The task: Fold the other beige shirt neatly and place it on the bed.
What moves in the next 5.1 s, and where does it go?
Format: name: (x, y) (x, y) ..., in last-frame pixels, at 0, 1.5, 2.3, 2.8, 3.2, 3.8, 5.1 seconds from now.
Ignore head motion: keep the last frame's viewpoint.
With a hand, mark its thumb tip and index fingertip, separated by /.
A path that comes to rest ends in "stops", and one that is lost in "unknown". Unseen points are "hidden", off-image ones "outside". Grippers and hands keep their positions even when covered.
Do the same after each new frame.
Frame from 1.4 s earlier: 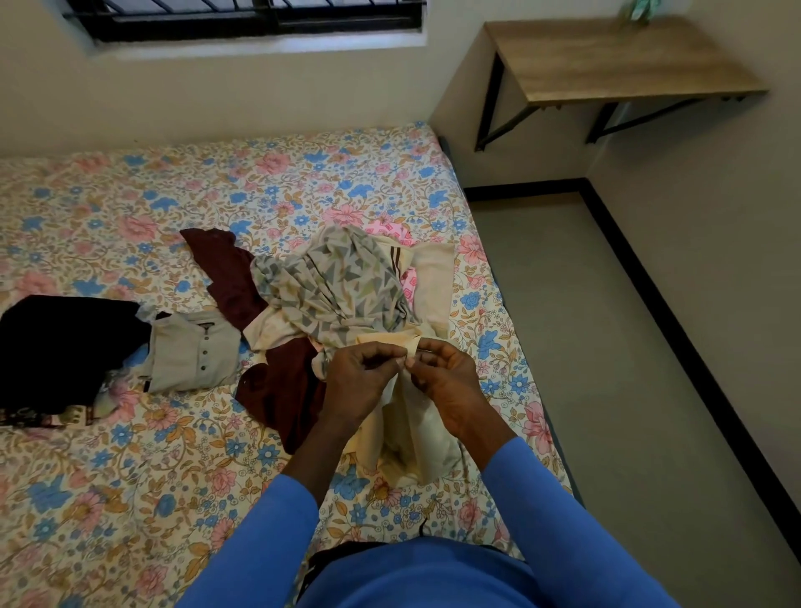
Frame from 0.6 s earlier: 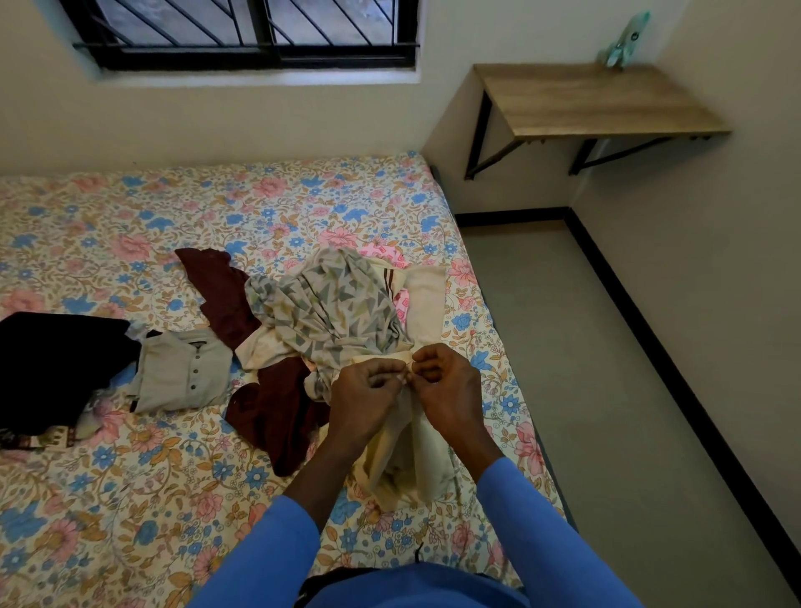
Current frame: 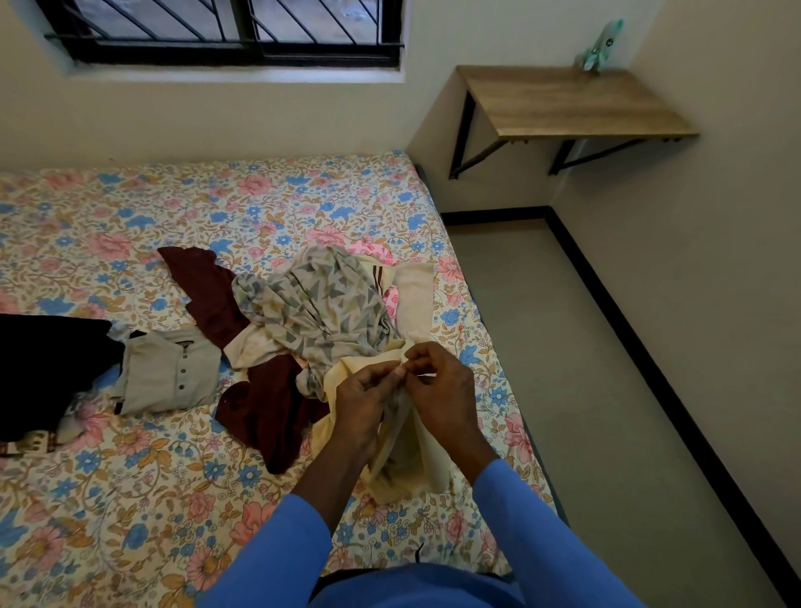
pale yellow-beige long-sleeved shirt: (400, 441) (402, 431) (413, 444) (417, 445) (412, 441) (406, 442) (385, 431)
left hand: (400, 375)/(400, 368) (400, 401)/(398, 394) (411, 403)/(408, 397) (412, 397)/(407, 396) (413, 385)/(419, 380) (408, 367)/(408, 368) (339, 368)/(344, 370)
right hand: (406, 373)/(409, 359) (407, 413)/(406, 415) (419, 409)/(419, 403) (418, 406)/(418, 402) (421, 394)/(426, 389) (417, 373)/(414, 374) (427, 380)/(428, 381)

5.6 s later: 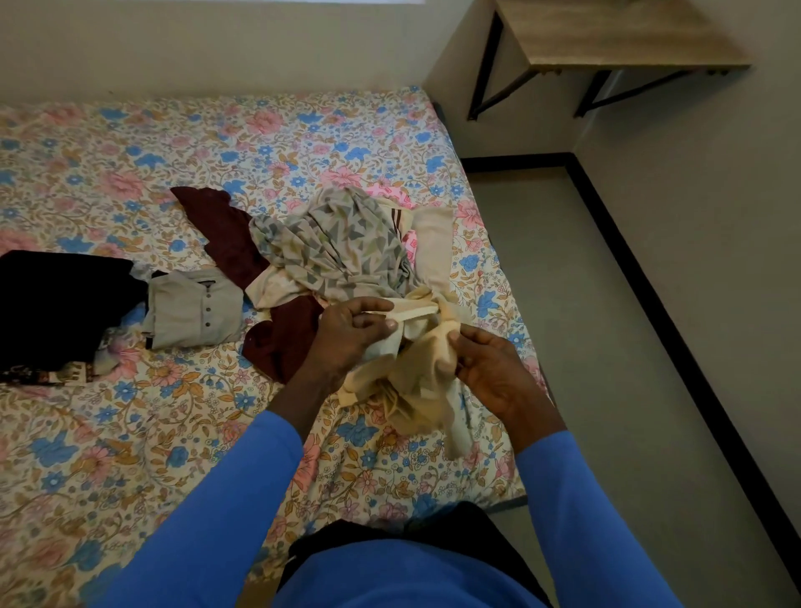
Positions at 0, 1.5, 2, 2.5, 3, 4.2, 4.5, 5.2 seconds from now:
pale yellow-beige long-sleeved shirt: (411, 366) (408, 338) (415, 357) (419, 362) (420, 367) (398, 363) stops
left hand: (392, 327)/(389, 315) (413, 348)/(422, 349) (433, 319)/(435, 332) (435, 321)/(438, 330) (431, 339)/(432, 330) (364, 316)/(370, 309) (375, 327)/(384, 321) (389, 361)/(395, 345)
right hand: (447, 340)/(441, 334) (424, 352)/(435, 327) (439, 329)/(442, 319) (437, 328)/(452, 307) (446, 332)/(453, 315) (433, 361)/(431, 365) (423, 346)/(421, 349) (396, 362)/(397, 360)

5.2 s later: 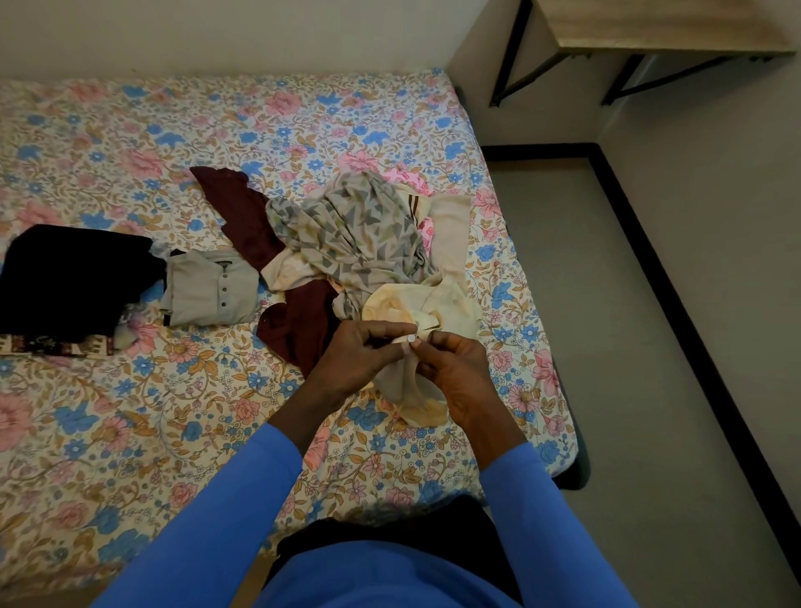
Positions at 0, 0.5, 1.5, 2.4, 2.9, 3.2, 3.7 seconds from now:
pale yellow-beige long-sleeved shirt: (413, 351) (411, 340) (427, 351) (415, 333) (407, 332) (408, 333) (419, 302)
left hand: (404, 344)/(411, 329) (401, 335)/(401, 330) (437, 317)/(439, 323) (349, 358)/(342, 352) (379, 318)/(380, 305) (358, 298)/(350, 298) (401, 301)/(382, 282)
right hand: (411, 346)/(412, 344) (407, 343)/(409, 342) (451, 327)/(443, 317) (452, 300)/(469, 301) (414, 307)/(403, 298) (408, 276)/(406, 285) (411, 216)/(403, 230)

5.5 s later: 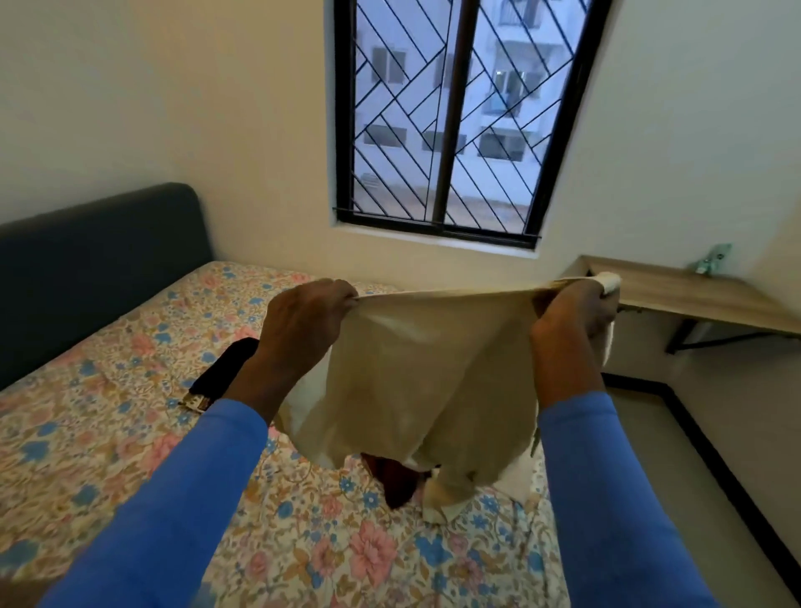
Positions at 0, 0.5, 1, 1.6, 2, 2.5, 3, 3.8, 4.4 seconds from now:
pale yellow-beige long-sleeved shirt: (432, 382) (412, 450) (385, 544) (371, 489) (371, 501) (332, 506) (308, 504) (325, 517) (341, 521)

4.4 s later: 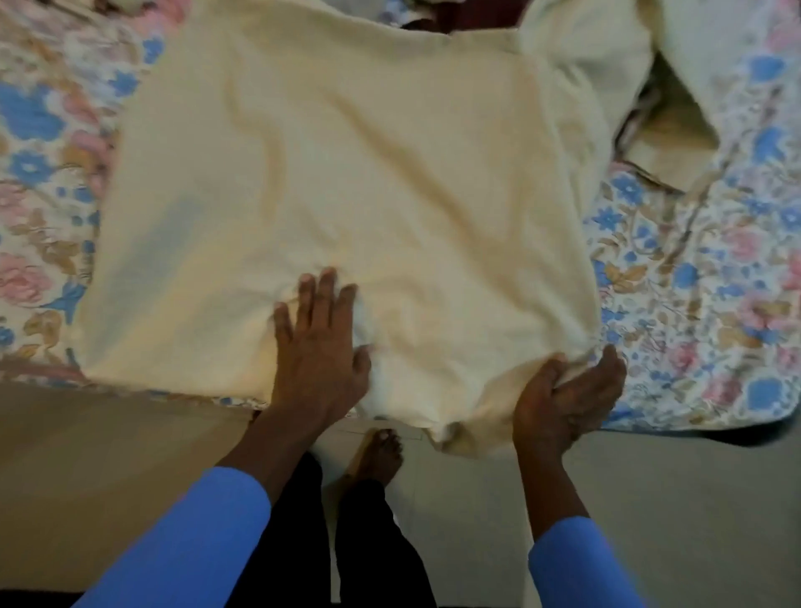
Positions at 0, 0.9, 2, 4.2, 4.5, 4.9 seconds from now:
pale yellow-beige long-sleeved shirt: (363, 219) (386, 222) (378, 196) (358, 267) (378, 263) (362, 268)
left hand: (367, 345)/(347, 285) (376, 304)/(383, 254) outside (377, 201)/(376, 156) (416, 177)/(415, 142) (455, 170)/(437, 164)
right hand: (560, 356)/(605, 349) (582, 281)/(593, 264) (522, 57)/(524, 33) unknown

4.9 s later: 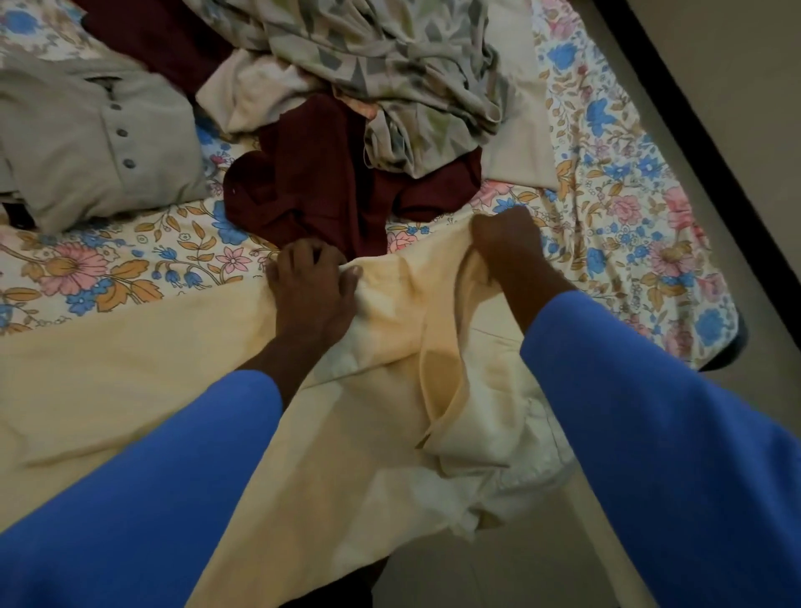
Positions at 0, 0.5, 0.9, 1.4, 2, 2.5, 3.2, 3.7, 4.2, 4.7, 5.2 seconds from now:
pale yellow-beige long-sleeved shirt: (307, 407) (315, 401) (295, 423) (268, 438) (306, 425) (308, 429) (312, 433) (317, 392) (300, 420) (292, 433) (312, 429)
left hand: (351, 271)/(332, 270) (339, 269)/(321, 263) (88, 368)/(31, 362) (146, 363)/(126, 343) (322, 390)/(312, 364) unknown
right hand: (488, 215)/(495, 224) (530, 236)/(541, 247) (307, 411)/(294, 371) (291, 375)/(299, 341) (614, 386)/(620, 376) unknown

